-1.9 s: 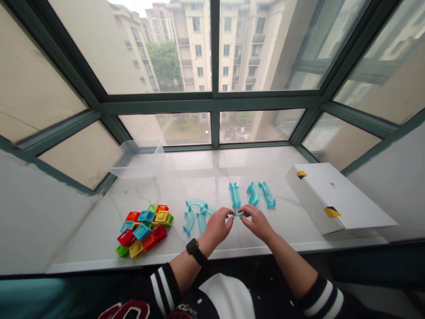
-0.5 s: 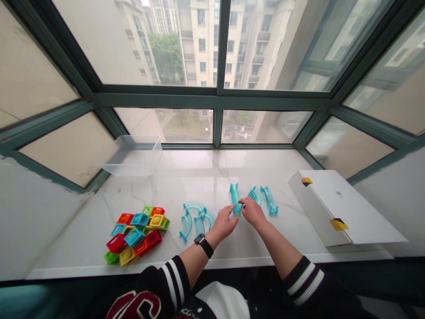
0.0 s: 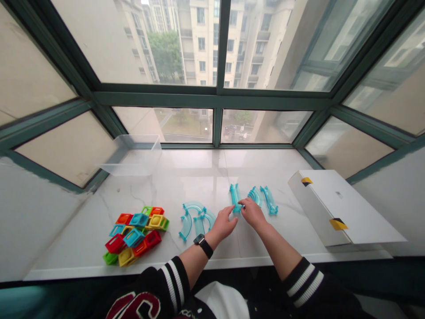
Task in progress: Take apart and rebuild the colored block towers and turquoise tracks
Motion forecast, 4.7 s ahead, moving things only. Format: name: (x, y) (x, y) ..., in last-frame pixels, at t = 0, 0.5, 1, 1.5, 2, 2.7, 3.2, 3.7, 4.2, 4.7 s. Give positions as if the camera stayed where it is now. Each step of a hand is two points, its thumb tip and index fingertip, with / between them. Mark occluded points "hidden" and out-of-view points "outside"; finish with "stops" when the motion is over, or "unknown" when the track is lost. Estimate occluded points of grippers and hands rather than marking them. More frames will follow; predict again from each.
turquoise curved track piece: (210, 219) (210, 219) (210, 219) (210, 219) (210, 219) (210, 219) (213, 229) (216, 236) (226, 230) (245, 231)
left hand: (236, 218)/(236, 206) (236, 218)/(236, 206) (236, 217)/(235, 205) (228, 221)/(229, 209) (185, 240)/(187, 230) (192, 245)/(191, 237) (199, 259)/(200, 241) (198, 256)/(199, 238) (193, 251)/(195, 235) (192, 247)/(193, 231)
right hand: (244, 208)/(237, 204) (244, 208)/(237, 203) (244, 208)/(237, 204) (243, 214)/(239, 205) (234, 244)/(228, 237) (221, 246)/(216, 236) (223, 246)/(219, 238) (226, 247)/(228, 242) (236, 242)/(238, 237) (253, 244)/(251, 239)

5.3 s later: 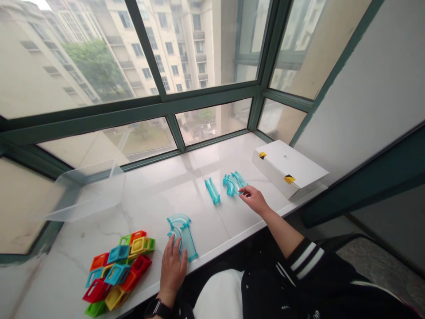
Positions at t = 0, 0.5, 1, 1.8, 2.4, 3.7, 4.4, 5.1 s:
turquoise straight track piece: (189, 243) (189, 243) (189, 243) (189, 243) (189, 243) (195, 241) (210, 225) (203, 226)
left hand: (184, 251)/(181, 236) (184, 251)/(180, 236) (183, 251)/(181, 238) (184, 250)/(181, 238) (184, 250)/(182, 238) (185, 251)/(183, 238) (180, 252)/(176, 239) (212, 244)/(213, 236)
right hand: (240, 194)/(239, 193) (236, 189)/(234, 188) (235, 189)/(233, 188) (235, 190)/(232, 189) (235, 190)/(232, 187) (204, 257)/(200, 245) (223, 235)/(219, 230) (215, 239)/(212, 235)

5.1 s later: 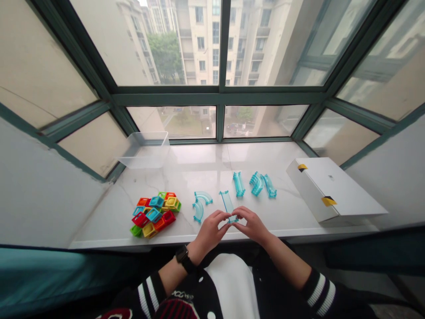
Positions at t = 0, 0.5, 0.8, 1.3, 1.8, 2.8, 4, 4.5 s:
turquoise straight track piece: (228, 206) (238, 194) (244, 182) (239, 182) stops
left hand: (231, 224)/(233, 218) (236, 211)/(241, 206) (243, 200)/(246, 188) (243, 197)/(241, 185) (242, 199)/(240, 187) (242, 201)/(240, 188) (223, 202)/(225, 190) (206, 209)/(206, 198)
right hand: (234, 222)/(232, 217) (242, 211)/(238, 205) (247, 194)/(243, 190) (246, 188)/(242, 185) (246, 188)/(241, 185) (246, 190)/(241, 186) (248, 194)/(245, 191) (239, 214)/(237, 213)

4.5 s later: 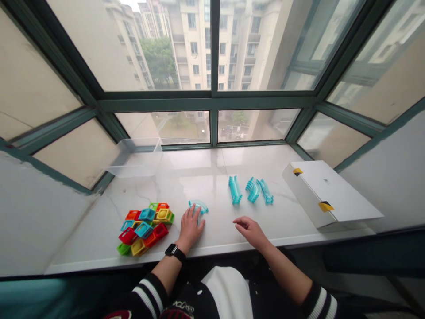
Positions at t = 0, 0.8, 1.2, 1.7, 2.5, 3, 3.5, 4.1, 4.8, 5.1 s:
turquoise curved track piece: (199, 204) (217, 218) (223, 218) (230, 214) (226, 219) (239, 216) (264, 192) (257, 184) stops
turquoise curved track piece: (198, 225) (208, 232) (212, 224) stops
left hand: (202, 220)/(201, 208) (211, 232)/(218, 220) (210, 229)/(212, 213) (217, 231)/(221, 216) (215, 228)/(215, 212) (223, 231)/(225, 213) (237, 226)/(240, 210) (260, 208)/(259, 193) (256, 211)/(257, 201) (252, 211)/(253, 204)
right hand: (236, 225)/(233, 224) (224, 232)/(219, 228) (231, 230)/(228, 229) (234, 227)/(235, 225) (238, 230)/(236, 227) (254, 221)/(250, 217) (269, 204)/(268, 202) (262, 193)/(260, 193) stops

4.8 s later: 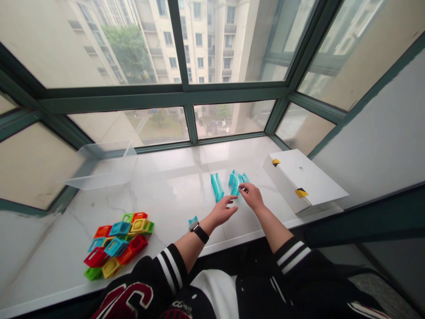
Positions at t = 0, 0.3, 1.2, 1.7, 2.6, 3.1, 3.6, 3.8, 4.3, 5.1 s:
turquoise curved track piece: (193, 222) (193, 222) (193, 222) (193, 222) (193, 222) (193, 222) (193, 222) (189, 234) (193, 230) (201, 224)
left hand: (238, 208)/(238, 197) (234, 208)/(234, 201) (197, 213)/(199, 208) (188, 218)/(188, 213) (185, 221)/(186, 217) (184, 223)/(185, 219) (184, 234)/(185, 228) (185, 237)/(186, 234) (192, 234)/(191, 236) (201, 234)/(204, 230)
right hand: (240, 189)/(239, 189) (240, 189)/(239, 189) (241, 189)/(239, 189) (241, 189)/(240, 189) (242, 190)/(239, 187) (242, 191)/(239, 187) (243, 204)/(244, 194) (238, 218)/(237, 209) (220, 231)/(214, 226) (212, 235)/(210, 234)

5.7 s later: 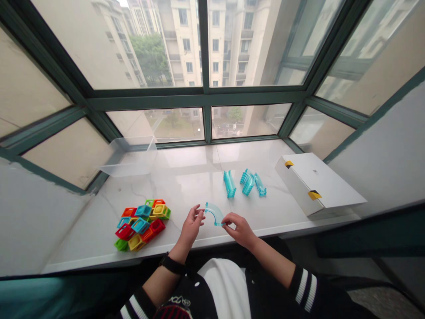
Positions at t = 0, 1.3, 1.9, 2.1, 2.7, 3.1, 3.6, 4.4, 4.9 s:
turquoise curved track piece: (215, 212) (234, 200) (253, 169) (253, 171) (250, 175) stops
left hand: (203, 211)/(200, 206) (220, 211)/(220, 201) (231, 215)/(233, 208) (215, 219)/(218, 213) (198, 220)/(199, 214) stops
right hand: (224, 225)/(222, 225) (244, 212)/(240, 213) (256, 182)/(254, 181) (255, 183)/(252, 182) (254, 184)/(252, 184) stops

